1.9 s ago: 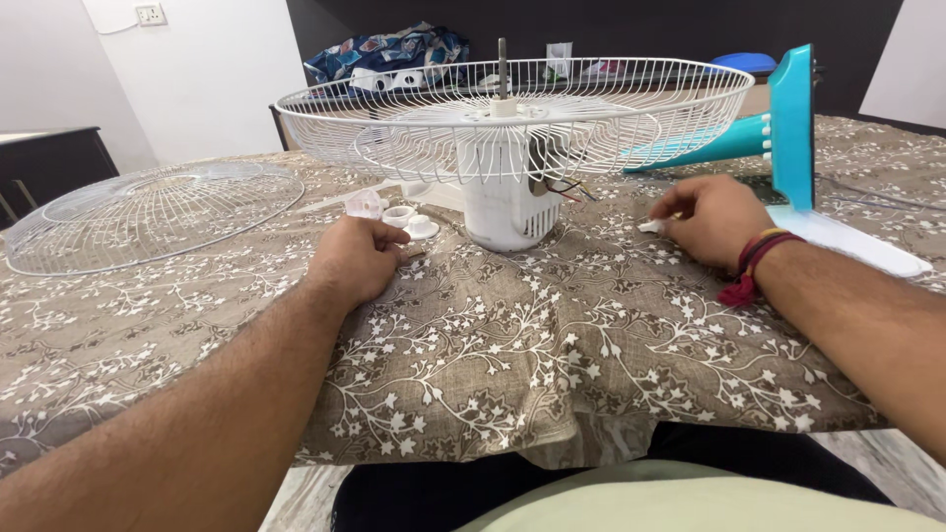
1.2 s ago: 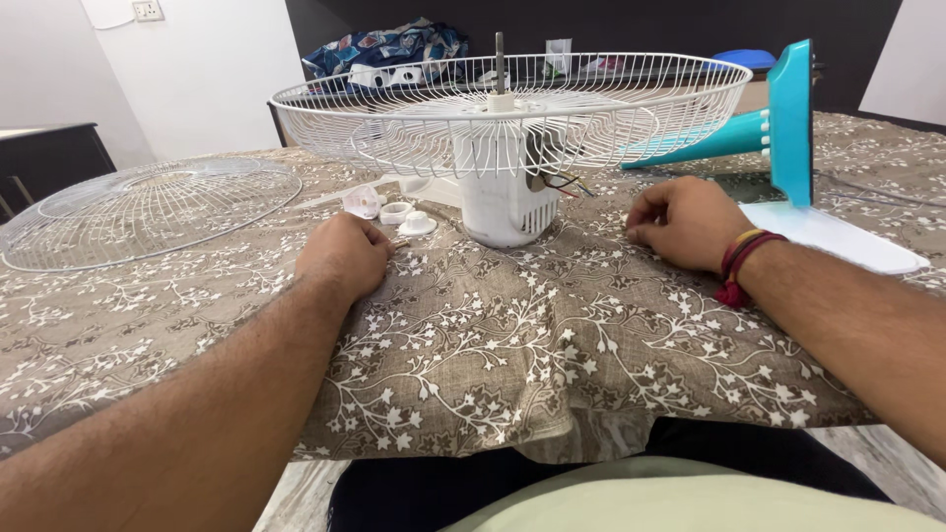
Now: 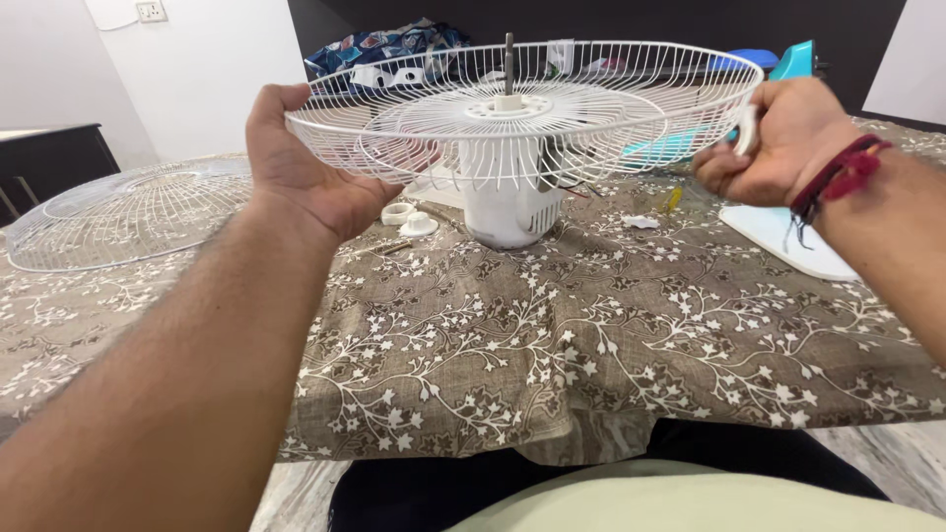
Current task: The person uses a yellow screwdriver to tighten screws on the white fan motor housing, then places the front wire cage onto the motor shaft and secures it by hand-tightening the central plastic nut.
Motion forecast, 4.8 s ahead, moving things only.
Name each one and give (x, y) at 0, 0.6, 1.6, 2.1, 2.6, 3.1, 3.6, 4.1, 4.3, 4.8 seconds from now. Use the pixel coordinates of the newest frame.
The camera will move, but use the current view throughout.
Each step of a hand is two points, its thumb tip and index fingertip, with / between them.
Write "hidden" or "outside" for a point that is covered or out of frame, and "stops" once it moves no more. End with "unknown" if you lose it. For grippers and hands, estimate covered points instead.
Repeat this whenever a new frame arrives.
white wire fan cage: (514, 111) (503, 80) (514, 109) (518, 103) (511, 107) (534, 115) (552, 113) (529, 118) (536, 132) (535, 139)
white fan motor housing: (508, 189) (508, 189) (518, 171) (519, 181) (519, 181) (519, 181) (519, 181) (528, 186) (542, 175) (543, 182)
white plastic lock nut: (746, 130) (728, 98) (750, 93) (738, 97) (737, 94) (747, 112) (700, 27) (641, 97) (617, 126) (634, 104)
left hand: (308, 87)/(359, 109) (311, 141)/(356, 143) (560, 192)/(507, 198) (393, 205)/(383, 183) unknown
right hand: (736, 82)/(693, 109) (708, 49)/(664, 119) (722, 57)/(721, 87) (713, 66)/(707, 98) (709, 69)/(739, 93) (718, 75)/(731, 93) (655, 78)/(668, 52) (582, 138)/(560, 115) (588, 161)/(567, 134) (584, 127)/(603, 130)

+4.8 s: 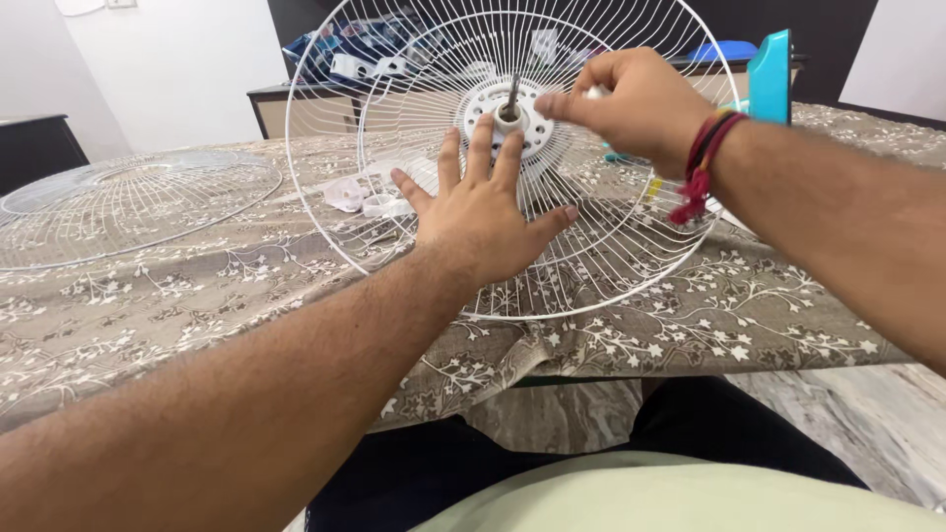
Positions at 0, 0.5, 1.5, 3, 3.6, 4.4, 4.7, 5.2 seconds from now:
white wire fan cage: (507, 127) (510, 124) (519, 125) (534, 122) (538, 109) (536, 118) (534, 117) (532, 125)
white fan motor housing: (514, 166) (515, 165) hidden (539, 179) (528, 168) (526, 173) stops
white plastic lock nut: (596, 95) (572, 85) (521, 107) (529, 101) (537, 87) (530, 90) (524, 93) (520, 103)
left hand: (571, 209)/(514, 131) (562, 189)/(516, 126) (544, 179)/(520, 137) (551, 141)/(498, 81) (557, 97)/(526, 75) (555, 105)/(528, 93) (547, 109)/(504, 64) (543, 120)/(518, 87)
right hand: (551, 116)/(570, 119) (548, 120)/(558, 54) (524, 134)/(509, 88) (538, 79)/(530, 75) (539, 66)/(537, 66) (538, 73)/(531, 69) (533, 75)/(528, 76) (529, 81)/(521, 82)

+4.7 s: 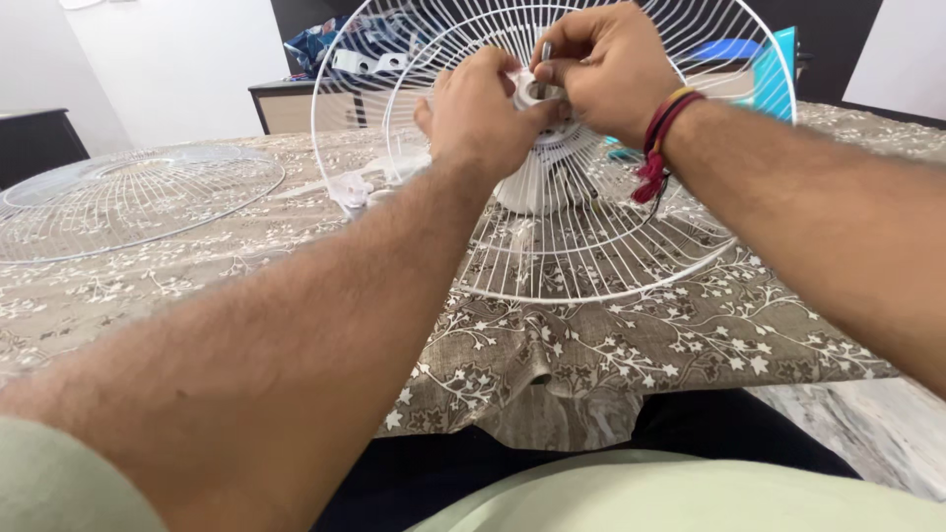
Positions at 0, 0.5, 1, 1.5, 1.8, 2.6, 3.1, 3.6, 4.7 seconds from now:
left hand: (557, 107)/(514, 60) (553, 118)/(528, 84) (566, 125)/(526, 49) (512, 124)/(494, 30) (512, 115)/(480, 58) (552, 123)/(501, 105) (557, 116)/(524, 73) (552, 125)/(519, 82) (550, 111)/(520, 72)

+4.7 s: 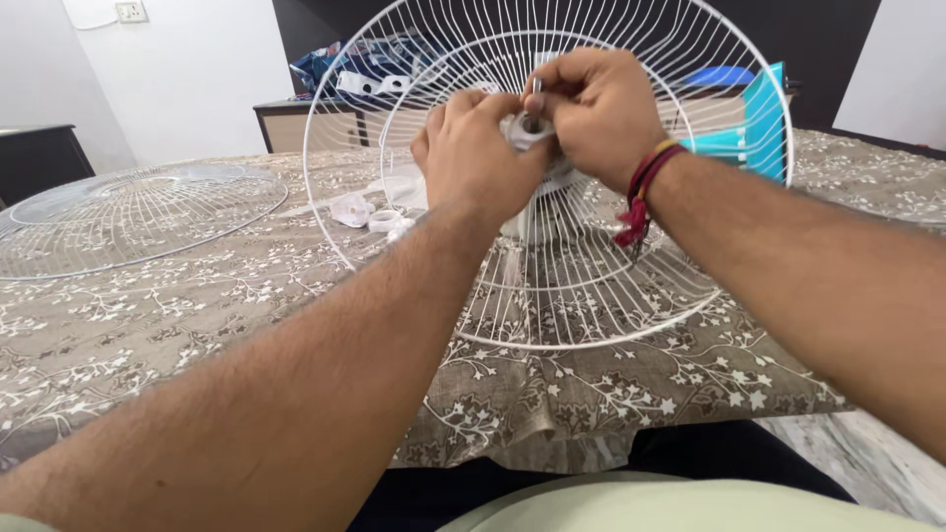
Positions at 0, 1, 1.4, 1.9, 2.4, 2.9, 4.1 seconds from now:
left hand: (548, 146)/(519, 107) (545, 147)/(527, 111) (504, 143)/(523, 78) (527, 121)/(509, 121) (527, 130)/(522, 85) (558, 137)/(545, 86) (514, 124)/(515, 122)

